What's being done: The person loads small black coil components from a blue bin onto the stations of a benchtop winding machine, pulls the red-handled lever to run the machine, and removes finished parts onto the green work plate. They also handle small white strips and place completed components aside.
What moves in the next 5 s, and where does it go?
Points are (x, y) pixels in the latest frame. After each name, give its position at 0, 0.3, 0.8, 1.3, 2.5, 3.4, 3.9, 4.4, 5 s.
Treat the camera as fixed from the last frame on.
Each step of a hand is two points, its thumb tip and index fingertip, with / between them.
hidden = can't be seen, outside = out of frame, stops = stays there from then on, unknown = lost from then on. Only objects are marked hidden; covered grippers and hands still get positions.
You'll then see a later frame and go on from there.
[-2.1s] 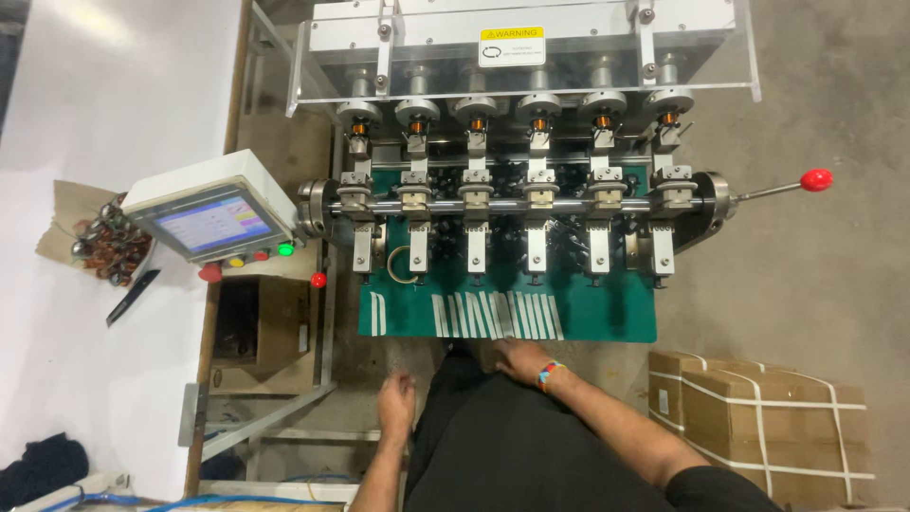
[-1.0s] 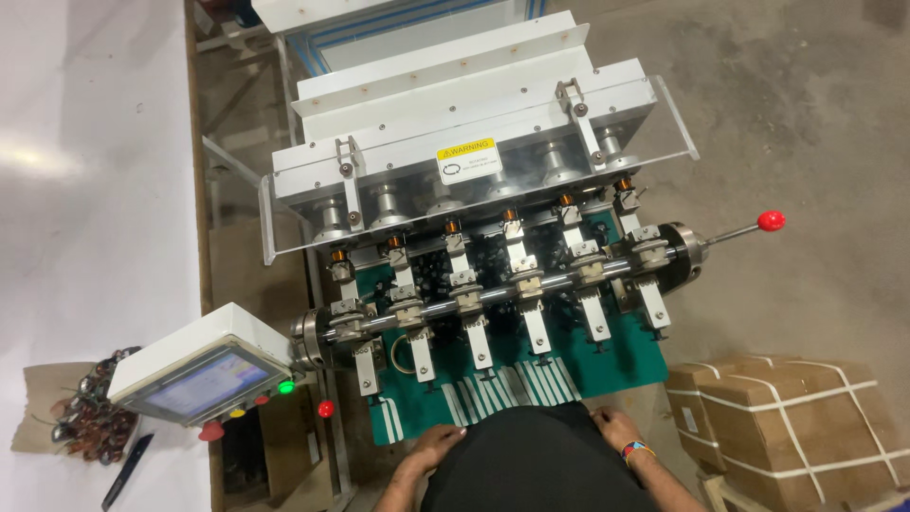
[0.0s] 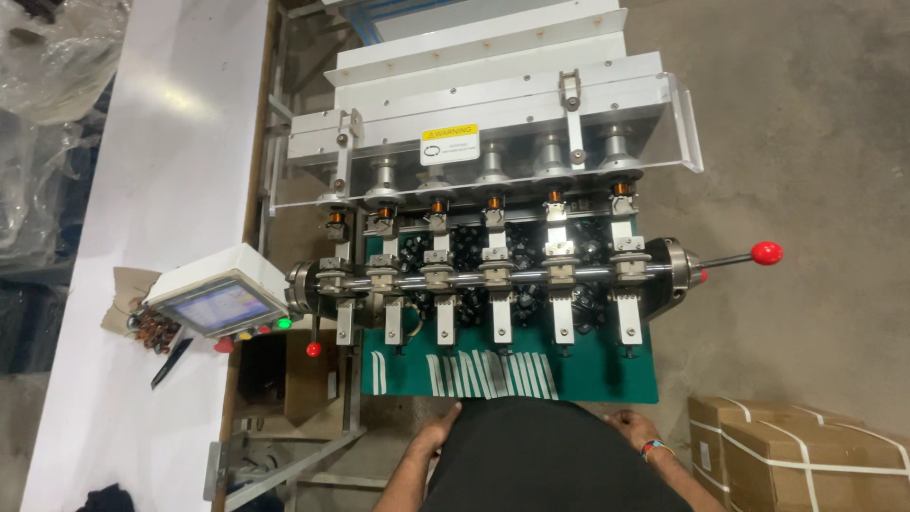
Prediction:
long lever with red knob: (766, 253) (766, 253) (766, 253) (766, 253) (763, 260) (733, 274) hidden hidden (752, 263)
left hand: (463, 398)/(453, 413) (458, 398)/(451, 424) (342, 371)/(354, 376) (316, 313)/(335, 323) (324, 304)/(348, 319) (326, 321)/(341, 334) (325, 320)/(339, 333) (318, 315)/(335, 323) (282, 329)/(312, 329)
right hand: (592, 405)/(601, 413) (607, 409)/(609, 413) (683, 394)/(691, 415) (835, 189)/(792, 199) (730, 218)/(771, 215) (733, 229)/(750, 237) unknown

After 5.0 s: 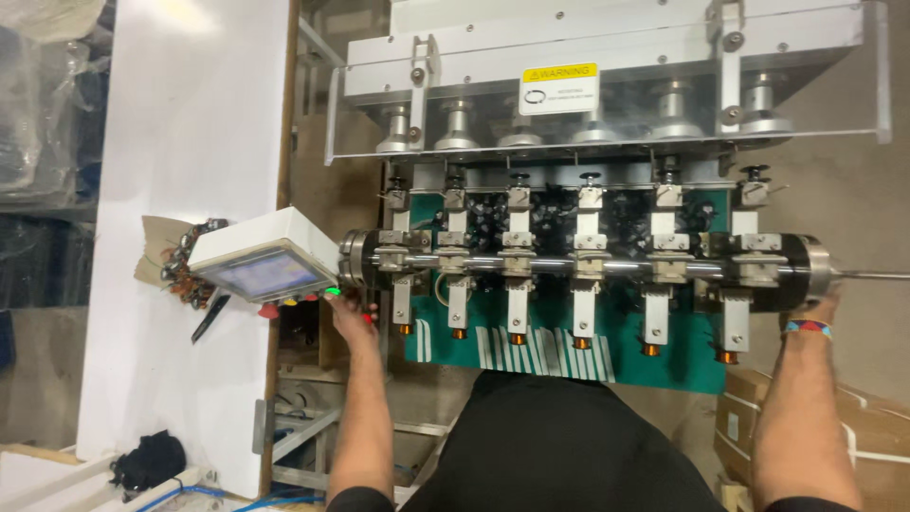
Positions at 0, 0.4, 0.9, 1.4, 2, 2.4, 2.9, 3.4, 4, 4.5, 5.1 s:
black-handled scissors: hidden hidden hidden hidden (600, 347) (593, 348) (595, 349) (578, 353) (577, 354) (585, 350) (597, 349)
left hand: (324, 289)/(354, 288) (349, 317)/(388, 309) (475, 387)/(475, 403) (475, 393)/(477, 406) (499, 426)/(500, 426) (478, 389)/(479, 384) (491, 373)/(487, 371) (482, 377)/(480, 374) (523, 271)/(533, 255) (521, 266)/(526, 264) (575, 270)/(588, 249)
right hand: (791, 239)/(795, 226) (784, 301)/(799, 298) (631, 288)/(639, 263) (626, 303)/(634, 288) (596, 356)/(603, 339) (593, 360)/(596, 336) (596, 361)/(600, 343) (576, 365)/(582, 344) (578, 370)/(586, 350) (584, 365)/(592, 345) (598, 364)/(602, 343)

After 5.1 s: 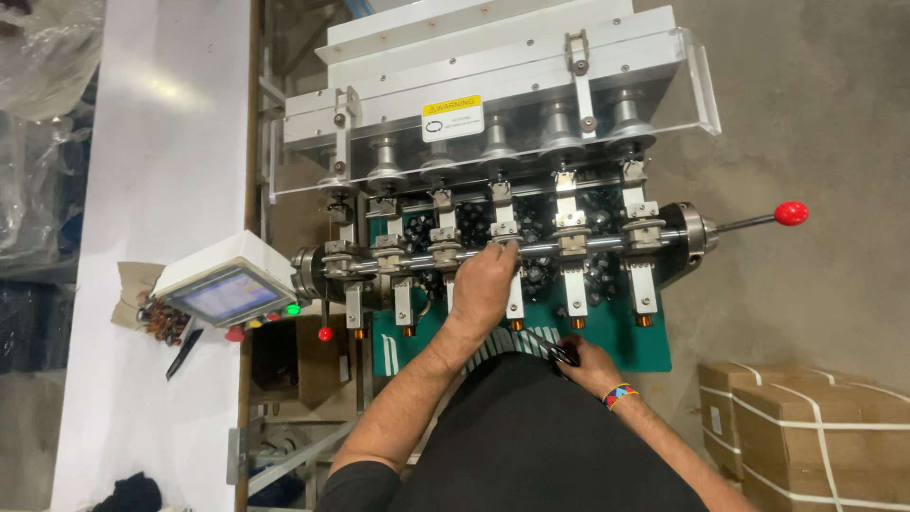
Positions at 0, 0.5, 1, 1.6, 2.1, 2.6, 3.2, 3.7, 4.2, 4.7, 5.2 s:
black-handled scissors: (556, 348) (562, 355) (558, 353) (560, 352) (560, 356) (564, 357) (546, 357) (550, 371) (553, 385) (724, 297) (703, 236)
left hand: (505, 264)/(514, 243) (496, 299)/(498, 293) (439, 281)/(444, 261) (429, 264)/(432, 260) (450, 275)/(453, 264) (438, 272)/(442, 264) (106, 333)/(104, 327) outside (171, 271)/(153, 257) (578, 264)/(580, 251) (631, 204)/(616, 210)
right hand: (558, 362)/(561, 342) (568, 370)/(570, 350) (563, 368)/(565, 347) (562, 366)/(566, 346) (565, 368)/(568, 349) (568, 372)/(571, 352) (539, 360)/(546, 339) (501, 336)/(513, 320) (551, 396)/(561, 378) (745, 334)/(738, 270) (715, 249)/(701, 206)

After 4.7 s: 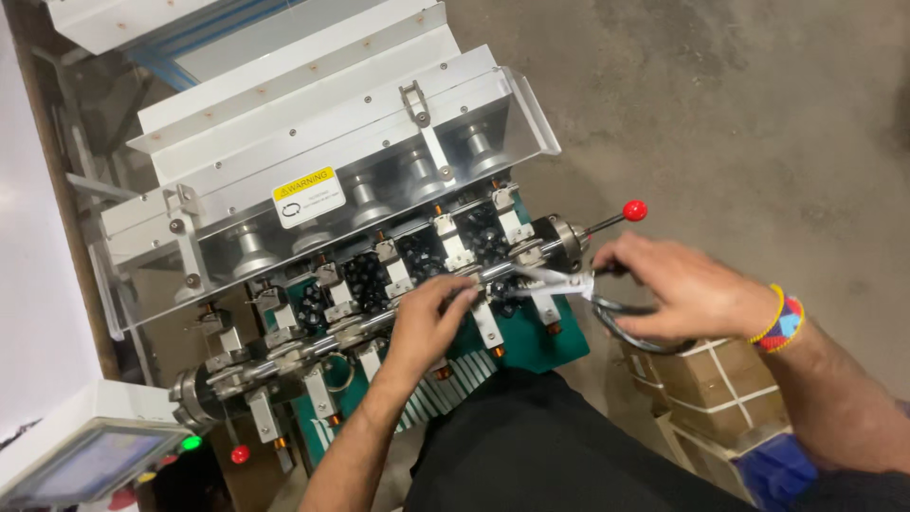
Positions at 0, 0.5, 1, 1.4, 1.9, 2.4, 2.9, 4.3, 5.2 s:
black-handled scissors: (590, 292) (562, 236) (573, 241) (604, 282) (488, 258) (545, 303) (448, 274) (380, 309) (357, 326)
left hand: (468, 295)/(466, 282) (498, 222)/(488, 229) (490, 214)/(483, 212) (519, 212)/(513, 215) (437, 246)/(427, 255) (462, 233)/(459, 233) (383, 264)/(376, 272) (326, 284)/(324, 288) (275, 302)/(274, 311)
right hand: (615, 319)/(594, 265) (574, 246)/(553, 210) (597, 254)/(568, 224) (633, 293)/(597, 264) (517, 270)/(501, 235) (572, 313)/(544, 286) (476, 291)/(463, 250) (399, 324)/(389, 289) (382, 345)/(367, 303)

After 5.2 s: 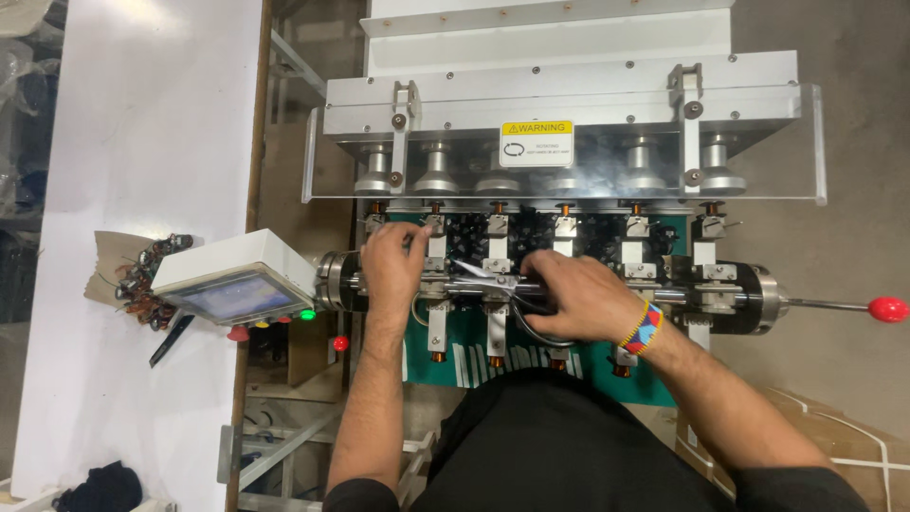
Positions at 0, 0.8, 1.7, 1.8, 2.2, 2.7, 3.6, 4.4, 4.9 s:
black-handled scissors: (512, 289) (499, 339) (428, 296) (451, 334) (596, 409) hidden hidden hidden hidden
black bobbin wound with copper: (693, 377) (693, 377) (693, 377) (693, 377) (693, 377) (693, 377) (693, 377) (685, 370) (534, 428)
left hand: (436, 229)/(428, 237) (458, 241)/(456, 240) (373, 227)/(368, 228) (387, 235)/(384, 235) (417, 236)/(413, 237) (406, 233)/(398, 232) (610, 325)/(613, 313) (611, 399)/(609, 387) (519, 418)/(529, 397)
right hand: (530, 317)/(530, 271) (523, 361)/(513, 322) (439, 321)/(441, 287) (474, 359)/(472, 332) (591, 417)/(601, 402) (630, 301)/(638, 275) (645, 407)/(652, 394) (655, 344)/(637, 357) (542, 396)/(536, 428)

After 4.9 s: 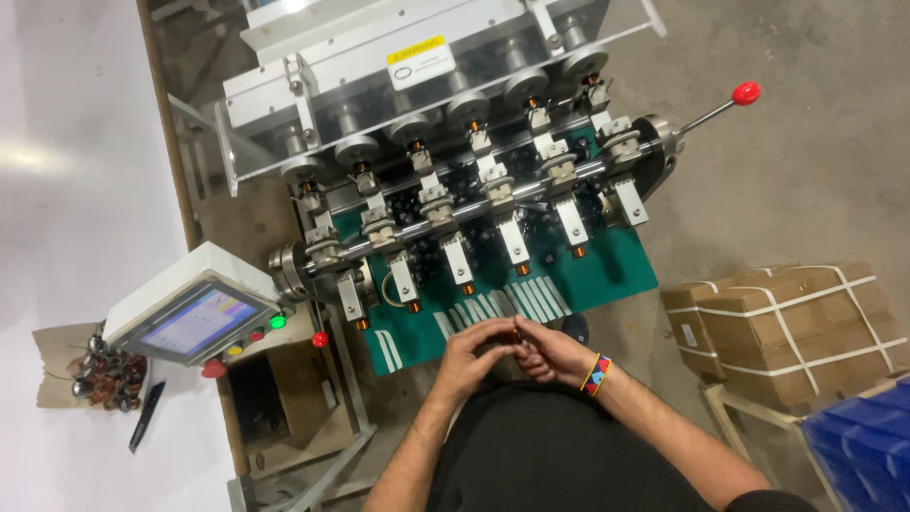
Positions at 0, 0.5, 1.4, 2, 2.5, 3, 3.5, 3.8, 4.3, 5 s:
black bobbin wound with copper: (518, 334) (497, 327) (513, 353) (496, 329) (484, 343) (502, 344) (557, 328) (595, 283) (591, 276) (586, 265)
black bobbin wound with copper: (579, 252) (579, 252) (579, 252) (579, 252) (579, 252) (579, 252) (579, 252) (579, 252) (579, 252) (527, 334)
white tape strip: (557, 294) (557, 294) (553, 296) (518, 342) (505, 350) (506, 341) (555, 326) (594, 282) (591, 275) (586, 264)
left hand: (508, 347)/(509, 323) (502, 345)/(501, 322) (513, 369)/(498, 351) (509, 341)/(497, 312) (498, 355)/(499, 333) (491, 348)/(506, 335) (538, 337)/(531, 310) (564, 274)/(577, 243) (533, 281)/(537, 287) (524, 349)/(525, 320)
right hand: (523, 324)/(529, 355) (523, 336)/(523, 336) (539, 285)/(534, 276) (518, 332)/(511, 316) (522, 368)/(520, 368) (516, 337)/(518, 330) (551, 338)/(547, 322) (576, 290)/(579, 274) (573, 283)/(568, 270) (530, 314)/(543, 345)

